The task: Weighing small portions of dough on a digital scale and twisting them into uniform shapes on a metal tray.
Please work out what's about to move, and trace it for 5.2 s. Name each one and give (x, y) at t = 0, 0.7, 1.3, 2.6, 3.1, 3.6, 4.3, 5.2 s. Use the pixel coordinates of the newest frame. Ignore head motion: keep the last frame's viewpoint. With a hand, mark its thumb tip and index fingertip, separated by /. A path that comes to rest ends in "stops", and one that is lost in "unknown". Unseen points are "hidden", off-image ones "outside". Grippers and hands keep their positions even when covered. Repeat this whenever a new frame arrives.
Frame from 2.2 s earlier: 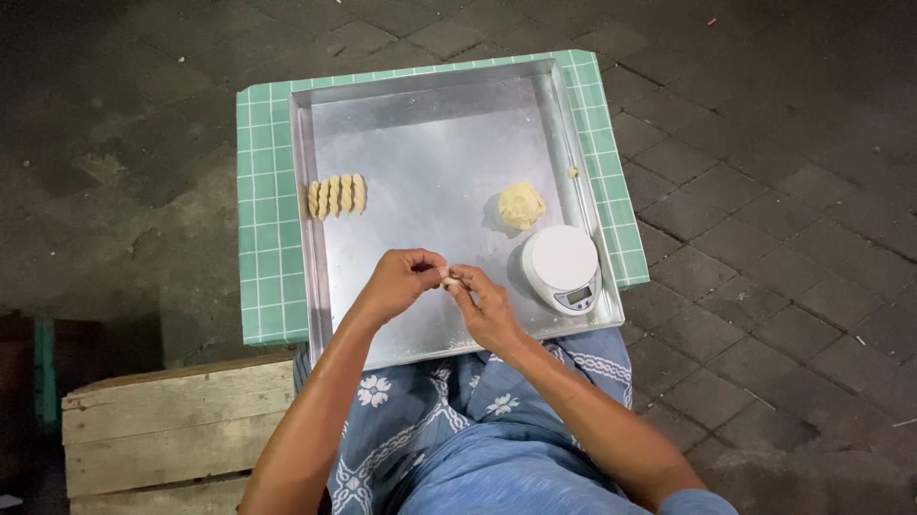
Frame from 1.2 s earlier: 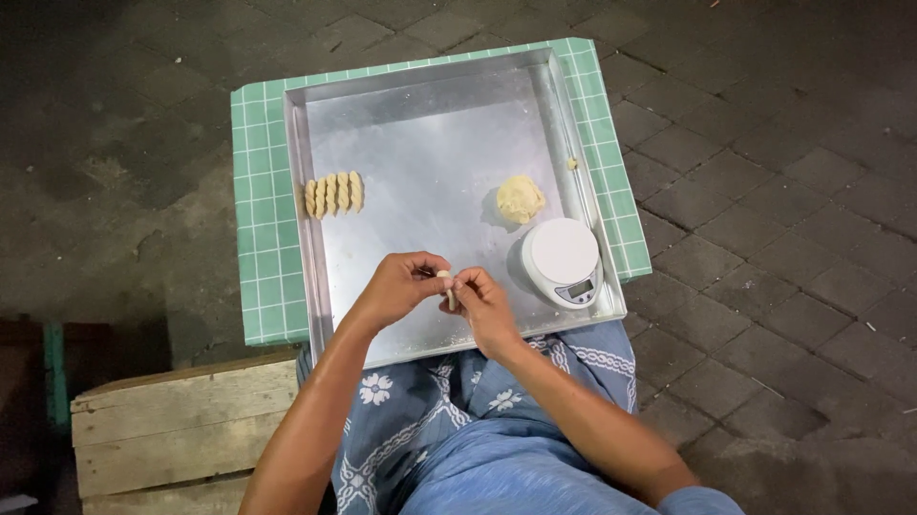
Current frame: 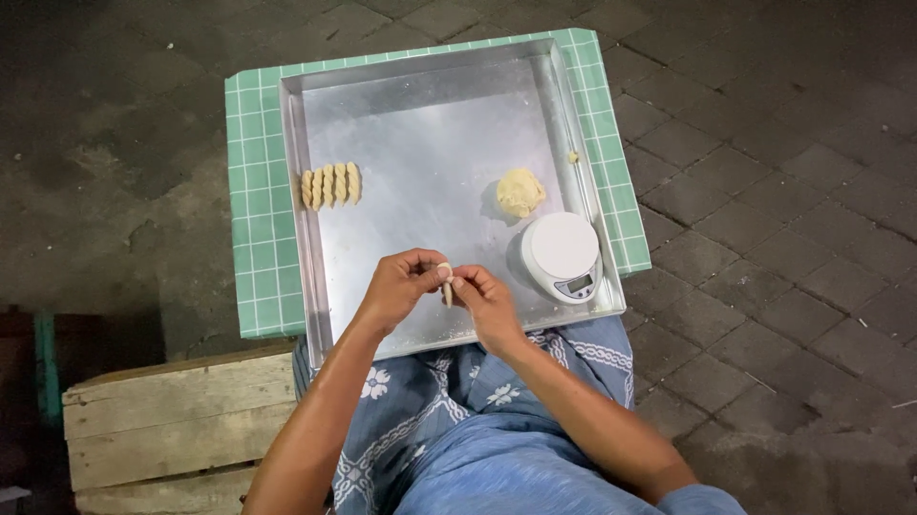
left hand: (445, 270)/(446, 266) (444, 265)/(443, 262) (443, 262)/(442, 260) (441, 259)/(439, 254) (439, 258)/(438, 257) (435, 258)/(430, 258) (438, 266)/(433, 256) (425, 268)/(420, 260)

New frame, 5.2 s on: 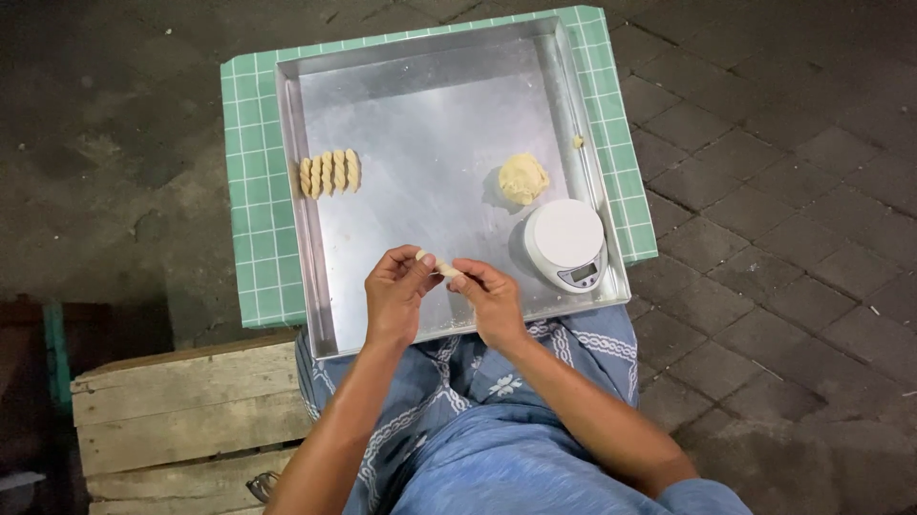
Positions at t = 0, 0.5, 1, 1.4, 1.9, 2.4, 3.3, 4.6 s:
twisted dough strip: (441, 267) (445, 273) (435, 281) (445, 291) (447, 263) (431, 240) (418, 216) (370, 168)
left hand: (426, 259)/(421, 251) (431, 270)/(426, 262) (429, 271)/(425, 260) (442, 279)/(444, 263) (446, 282)/(451, 275) (427, 257)/(437, 253) (425, 239)/(419, 241) (378, 189)/(375, 191)
right hand: (458, 280)/(454, 266) (470, 265)/(464, 289) (485, 271)/(455, 288) (453, 280)/(441, 268) (455, 253)/(448, 249) (437, 225)/(435, 226) (427, 210)/(417, 208) (379, 160)/(372, 156)

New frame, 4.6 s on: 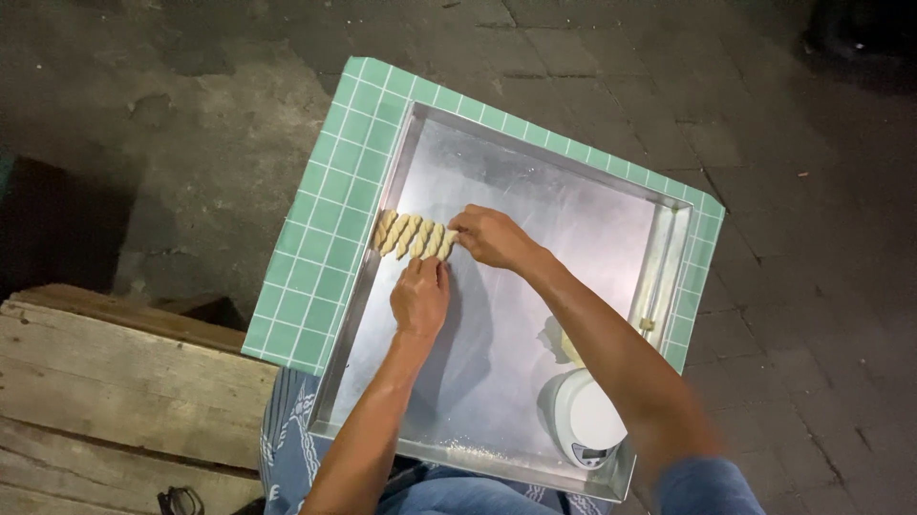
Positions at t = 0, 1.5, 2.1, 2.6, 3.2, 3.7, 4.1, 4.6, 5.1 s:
small dough piece: hidden hidden hidden hidden (586, 337) (605, 376) (577, 321) (602, 366) (589, 398)
left hand: (443, 265)/(438, 266) (560, 346)/(574, 320) (557, 328)/(572, 311) (547, 331)/(566, 316) (564, 330)/(570, 315) (563, 340)/(560, 313) (558, 339)/(563, 312) (562, 328)/(566, 310) (521, 375)/(518, 347)
right hand: (457, 237)/(452, 228) (567, 345)/(577, 330) (578, 350)/(583, 326) (577, 341)/(577, 327) (585, 346)/(586, 332) (621, 376)/(610, 364) (574, 331)/(582, 317) (602, 365)/(597, 359) (595, 401)/(616, 393)

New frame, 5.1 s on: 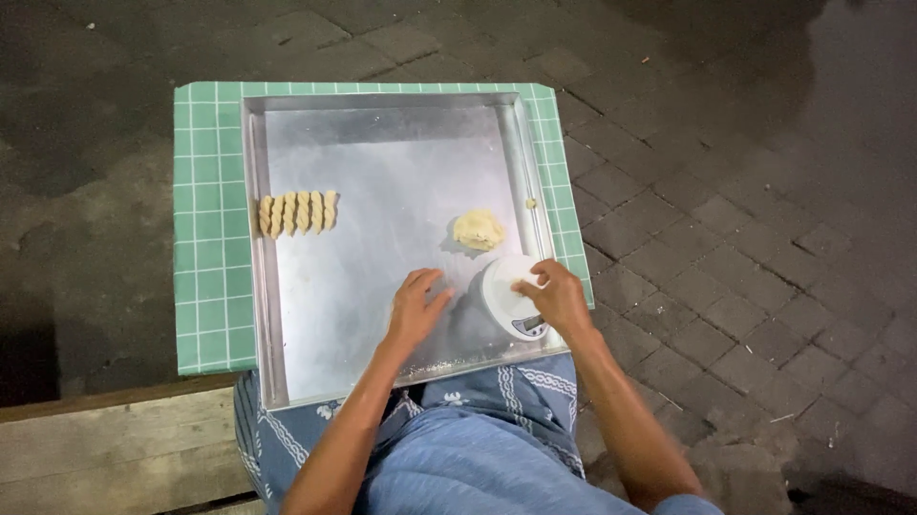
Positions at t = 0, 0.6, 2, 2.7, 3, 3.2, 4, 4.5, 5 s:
small dough piece: (517, 286) hidden (513, 287) (445, 328) (433, 342) (436, 361) (431, 332) (440, 333) (452, 332)
left hand: (450, 292)/(439, 272) (429, 321)/(424, 307) (424, 319)/(420, 307) (447, 332)/(455, 322) (432, 344)/(444, 342) (423, 355)/(448, 351) (425, 327)/(440, 325) (383, 208)/(351, 200) (400, 228)/(396, 218)
right hand: (521, 286)/(537, 271) (492, 254)/(495, 238) (523, 285)/(525, 273) (454, 334)/(450, 318) (445, 351)/(437, 317) (441, 368)/(428, 344) (439, 333)/(435, 323) (447, 339)/(450, 335) (458, 338)/(460, 336)

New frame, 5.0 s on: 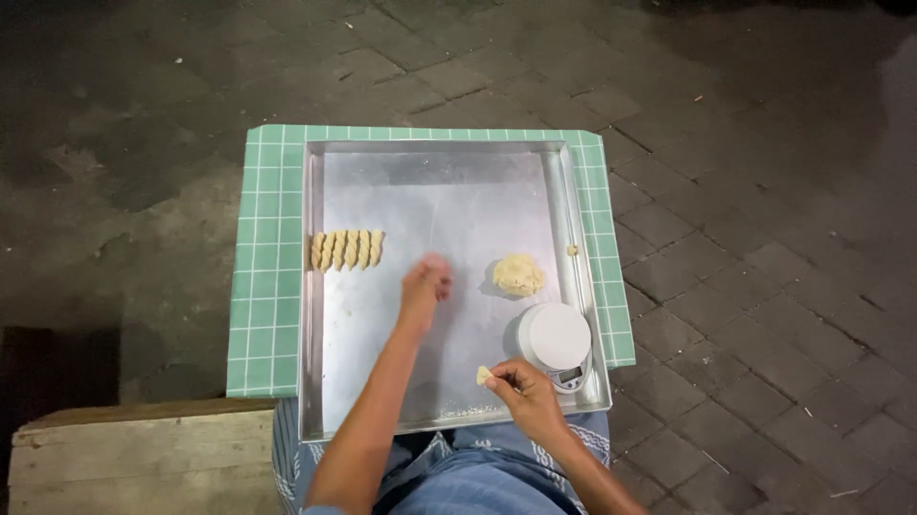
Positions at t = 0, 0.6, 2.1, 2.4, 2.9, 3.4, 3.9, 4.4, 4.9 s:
small dough piece: (484, 375) (466, 375) (460, 365) (462, 368) (454, 368) (462, 378) (461, 372) (458, 371) (467, 395)
left hand: (439, 266)/(436, 255) (467, 376)/(474, 369) (455, 366)/(466, 356) (462, 372)/(475, 366) (450, 364)/(458, 360) (460, 383)/(472, 380) (457, 370)/(477, 384) (459, 375)/(467, 370) (459, 381)/(466, 386)
right hand: (490, 382)/(492, 379) (472, 382)/(471, 365) (468, 376)/(465, 361) (466, 378)/(468, 372) (462, 377)/(461, 367) (466, 385)/(466, 378) (474, 384)/(467, 369) (467, 379)/(464, 373) (473, 396)/(467, 387)

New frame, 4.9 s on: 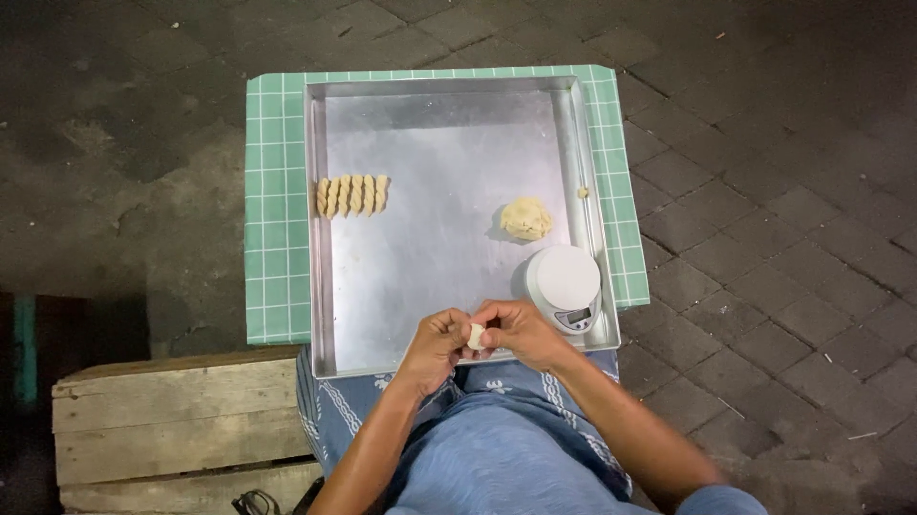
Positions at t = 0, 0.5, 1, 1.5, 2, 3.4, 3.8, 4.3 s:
left hand: (468, 324)/(475, 329) (456, 313)/(476, 320) (470, 327)/(485, 318) (475, 327)/(498, 327) (463, 318)/(483, 318) (470, 329)/(478, 329) (475, 335)/(475, 318) (470, 326)/(471, 319)

